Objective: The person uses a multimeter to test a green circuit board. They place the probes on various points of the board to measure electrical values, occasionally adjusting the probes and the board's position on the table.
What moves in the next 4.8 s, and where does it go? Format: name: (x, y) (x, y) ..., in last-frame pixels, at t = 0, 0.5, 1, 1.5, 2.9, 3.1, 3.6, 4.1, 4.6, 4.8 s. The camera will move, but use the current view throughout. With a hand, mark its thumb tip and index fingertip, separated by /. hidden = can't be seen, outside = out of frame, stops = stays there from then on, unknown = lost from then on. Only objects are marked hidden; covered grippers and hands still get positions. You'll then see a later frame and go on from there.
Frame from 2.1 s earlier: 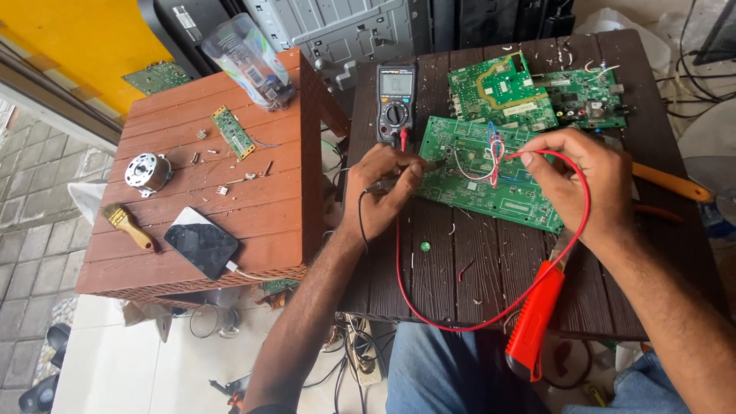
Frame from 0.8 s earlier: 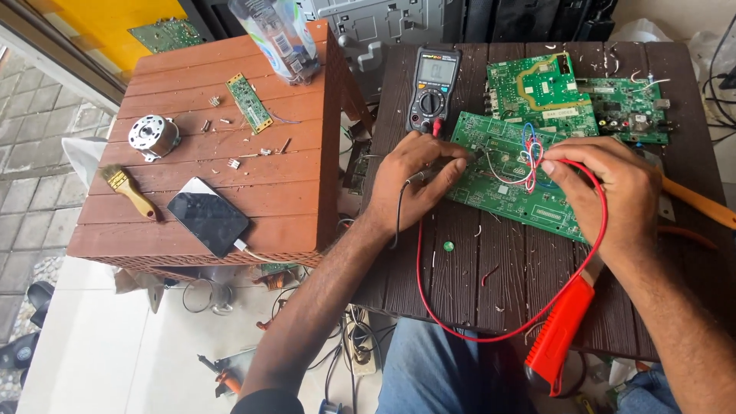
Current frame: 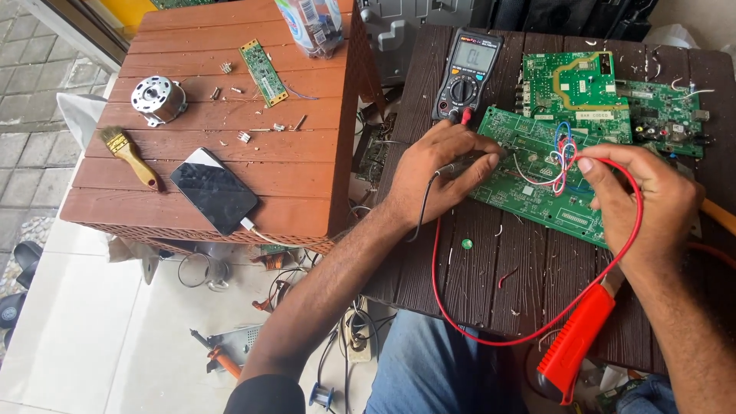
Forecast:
red test probe with lead: (589, 160) (587, 157) (588, 156) (587, 156) (725, 226) outside outside (708, 212) outside outside
black test probe with lead: (458, 164) (459, 162) (460, 163) (460, 163) (547, 187) (708, 236) (706, 233) (674, 183) (659, 185) (654, 185)
left hand: (494, 158)/(497, 155) (494, 155)/(496, 153) (495, 155)/(497, 154) (494, 156)/(497, 154) (610, 183)/(624, 158) outside outside (722, 200)/outside (696, 207)/(720, 191) (686, 200)/(716, 188)
right hand: (583, 157)/(586, 153) (582, 154)/(582, 154) (583, 155)/(582, 151) (583, 154)/(582, 152) (732, 230)/(733, 211) outside outside (697, 219)/(691, 208) outside outside

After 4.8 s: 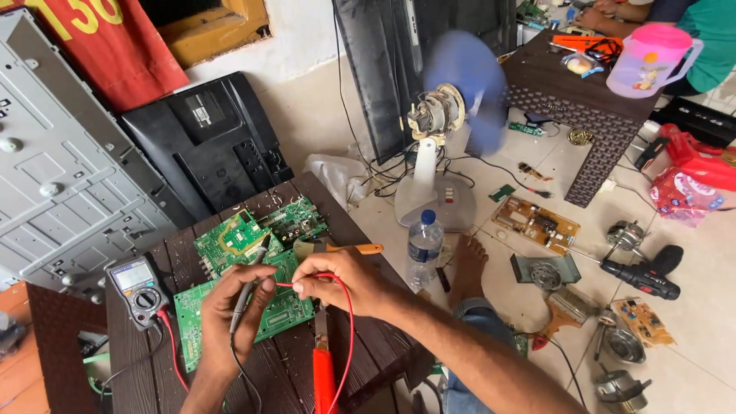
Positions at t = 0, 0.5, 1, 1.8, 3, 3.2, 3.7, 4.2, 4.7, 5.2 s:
red test probe with lead: (292, 284) (309, 275) (308, 277) (304, 279) (299, 284) (298, 285) (300, 283) (300, 287) (304, 279) (303, 274)
black test probe with lead: (246, 292) (269, 284) (271, 288) (259, 312) (269, 301) (267, 304) (271, 303) (269, 305) (265, 301) (61, 312)
left hand: (272, 285)/(276, 271) (293, 292)/(293, 277) (293, 290)/(294, 286) (285, 289)/(290, 287) (295, 295)/(292, 287) (294, 294)/(293, 288) (293, 295)/(293, 288) (289, 295)/(291, 291) (278, 289)/(282, 288) (144, 283)/(68, 288)
right hand: (296, 287)/(297, 288) (308, 280)/(310, 280) (312, 280)/(311, 279) (302, 284)/(300, 284) (305, 283)/(302, 286) (302, 285)/(302, 288) (304, 280)/(305, 288) (304, 286)/(303, 288) (307, 284)/(303, 280) (308, 274)/(309, 271)

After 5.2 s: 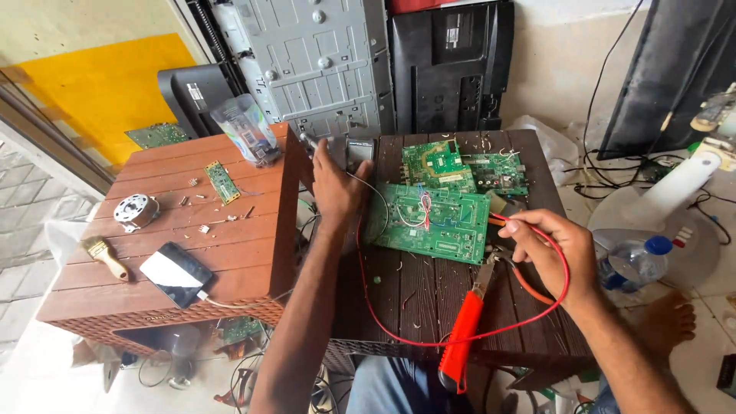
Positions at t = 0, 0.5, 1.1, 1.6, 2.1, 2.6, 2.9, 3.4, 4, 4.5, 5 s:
digital multimeter: (358, 158) (355, 151) (356, 137) (357, 139) (354, 145) (353, 151) (355, 152) (354, 151) (352, 152) stops
red test probe with lead: (501, 220) (515, 221) (517, 223) (519, 222) (520, 223) (519, 222) stops
black test probe with lead: (319, 151) (333, 144) (334, 129) (336, 131) (333, 137) (334, 145) (337, 146) (336, 147) (335, 147) stops
left hand: (371, 159)/(327, 136) (371, 169)/(342, 134) (371, 157)/(348, 119) (372, 158)/(349, 120) (371, 164)/(343, 128) (369, 168)/(340, 133) (372, 170)/(343, 134) (369, 170)/(340, 135) (369, 168)/(340, 136) (366, 169)/(339, 137) (365, 167)/(333, 138)
right hand: (509, 223)/(507, 220) (519, 224)/(514, 222) (517, 229)/(511, 231) (525, 227)/(517, 229) stops

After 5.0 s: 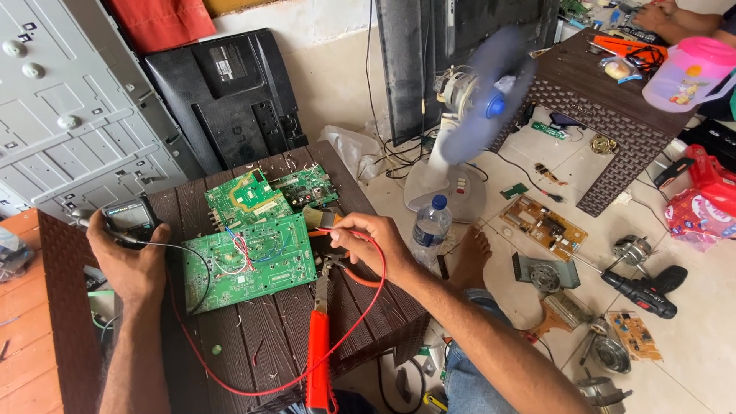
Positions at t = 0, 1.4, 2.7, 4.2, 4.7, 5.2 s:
red test probe with lead: (325, 231) (334, 229) (315, 215) (298, 229) stops
black test probe with lead: (103, 229) (74, 235) (216, 250) (237, 255) stops
left hand: (162, 231)/(101, 213) (129, 217)/(66, 214) (238, 236)/(248, 236) (253, 243)/(258, 241) stops
right hand: (334, 232)/(332, 237) (336, 231)/(334, 237) (319, 222)/(312, 215) (300, 232)/(296, 227) stops

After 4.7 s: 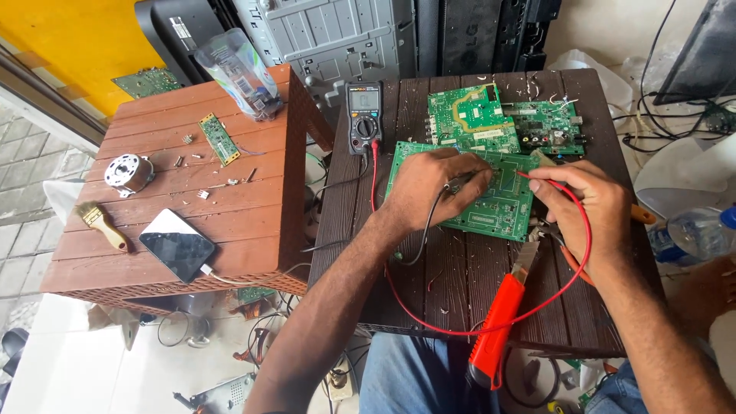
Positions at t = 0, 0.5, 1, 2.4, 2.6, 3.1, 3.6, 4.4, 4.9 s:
black test probe with lead: (462, 179) (461, 179) (458, 176) (454, 174) (456, 174) (454, 174) (445, 167) stops
left hand: (487, 175)/(489, 172) (488, 174)/(487, 172) (485, 171)/(483, 172) (482, 168)/(482, 174) (482, 168)/(481, 175) (482, 168)/(479, 176) (479, 166)/(473, 182) (482, 169)/(480, 182) (478, 168)/(471, 183)

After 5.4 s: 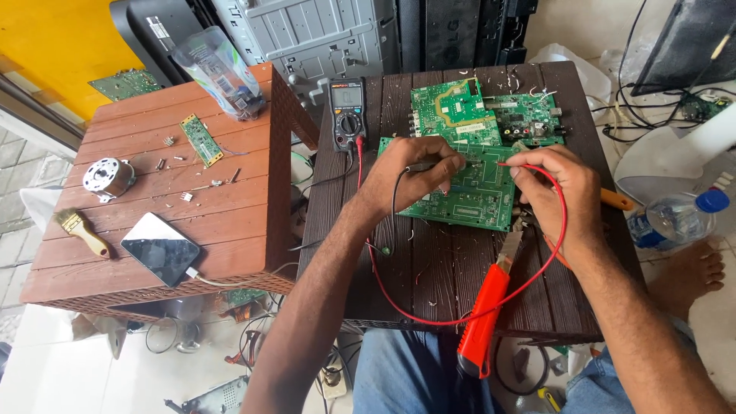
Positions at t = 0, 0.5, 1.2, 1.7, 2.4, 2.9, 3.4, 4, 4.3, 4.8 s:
red test probe with lead: (511, 164) (512, 165) (508, 165) (508, 167) (509, 167) (510, 167) (500, 175) (514, 157) stops
black test probe with lead: (425, 164) (425, 164) (424, 165) (425, 166) (422, 164) (423, 165) (453, 175) (440, 170) stops
left hand: (459, 160)/(454, 176) (460, 160)/(458, 174) (457, 161)/(454, 175) (458, 162)/(454, 176) (458, 160)/(450, 177) (458, 161)/(450, 176) (488, 182)/(494, 166) (473, 163)/(470, 163) (469, 164)/(470, 162) (466, 170)/(467, 167)
right hand: (513, 171)/(507, 164) (517, 172)/(509, 165) (515, 169)/(507, 168) (514, 172)/(505, 168) (515, 172)/(506, 169) (514, 172)/(506, 168) (498, 181)/(495, 180) (525, 157)/(527, 154) (522, 157)/(521, 156) (519, 161)/(519, 159)

